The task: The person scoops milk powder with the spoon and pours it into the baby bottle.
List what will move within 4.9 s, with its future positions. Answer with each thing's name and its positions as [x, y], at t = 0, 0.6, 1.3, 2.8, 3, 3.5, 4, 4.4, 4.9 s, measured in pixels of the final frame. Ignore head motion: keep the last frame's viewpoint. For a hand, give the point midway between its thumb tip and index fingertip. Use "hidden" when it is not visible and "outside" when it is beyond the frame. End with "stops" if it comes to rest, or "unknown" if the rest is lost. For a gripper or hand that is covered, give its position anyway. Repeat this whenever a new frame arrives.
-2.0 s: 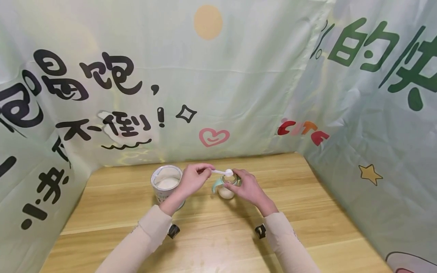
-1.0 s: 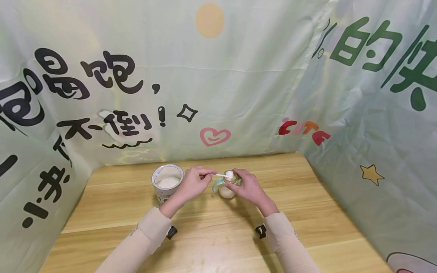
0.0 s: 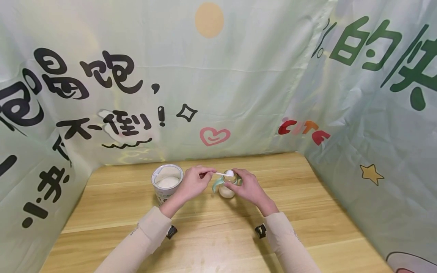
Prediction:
small white plastic measuring spoon: [223, 174] [223, 174] [221, 170] [189, 163] [184, 163] [170, 167] [161, 170] [160, 174] [162, 176]
left hand: [218, 174] [218, 172] [213, 167] [179, 162] [173, 162] [159, 166] [149, 169] [149, 172] [151, 174]
right hand: [231, 179] [232, 179] [231, 177] [208, 169] [204, 169] [191, 171] [183, 173] [180, 175] [178, 177]

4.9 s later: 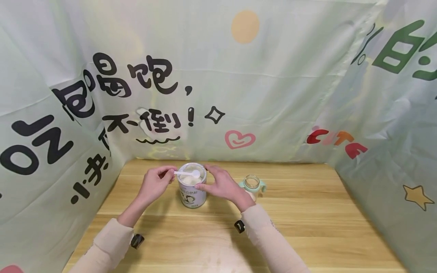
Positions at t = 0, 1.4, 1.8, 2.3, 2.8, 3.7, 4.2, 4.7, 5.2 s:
left hand: [178, 171] [185, 174] [186, 175] [187, 177] [190, 179] [192, 182] [193, 182] [186, 171] [181, 167]

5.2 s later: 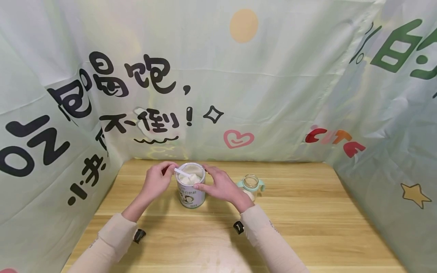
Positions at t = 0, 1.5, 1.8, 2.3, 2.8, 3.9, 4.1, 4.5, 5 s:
small white plastic measuring spoon: [185, 174] [187, 181] [184, 177] [182, 175] [184, 172] [195, 163] [201, 162] [210, 163] [223, 164]
left hand: [179, 167] [189, 178] [183, 170] [177, 167] [174, 166] [185, 158] [190, 158] [200, 157] [214, 158]

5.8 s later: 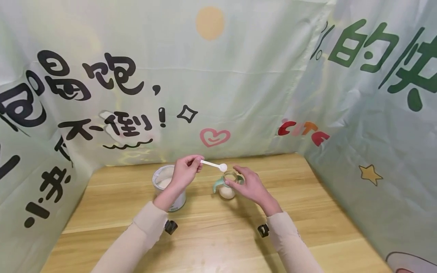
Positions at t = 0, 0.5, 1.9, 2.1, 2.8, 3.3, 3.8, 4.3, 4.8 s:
small white plastic measuring spoon: [214, 165] [219, 168] [223, 173] [223, 173] [224, 174] [224, 174] [222, 173] [220, 171] [214, 168]
left hand: [206, 159] [213, 163] [217, 171] [216, 172] [217, 175] [216, 176] [216, 173] [212, 169] [205, 164]

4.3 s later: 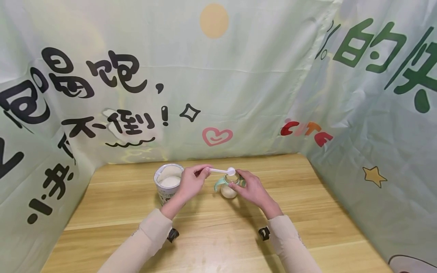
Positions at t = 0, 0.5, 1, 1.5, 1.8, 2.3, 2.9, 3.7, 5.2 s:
small white plastic measuring spoon: [222, 171] [217, 167] [202, 163] [188, 164] [180, 164] [169, 166] [161, 171] [158, 173] [165, 177]
left hand: [214, 168] [207, 163] [191, 159] [177, 161] [168, 160] [157, 164] [149, 168] [147, 171] [161, 176]

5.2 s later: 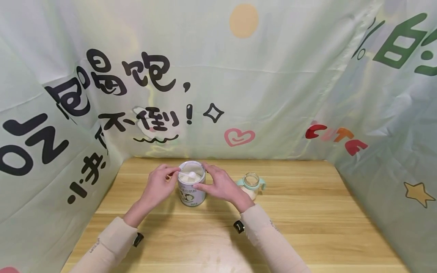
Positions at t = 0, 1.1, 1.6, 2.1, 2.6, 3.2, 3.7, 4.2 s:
left hand: [182, 172] [185, 176] [186, 176] [186, 176] [187, 176] [179, 168] [176, 166] [183, 170]

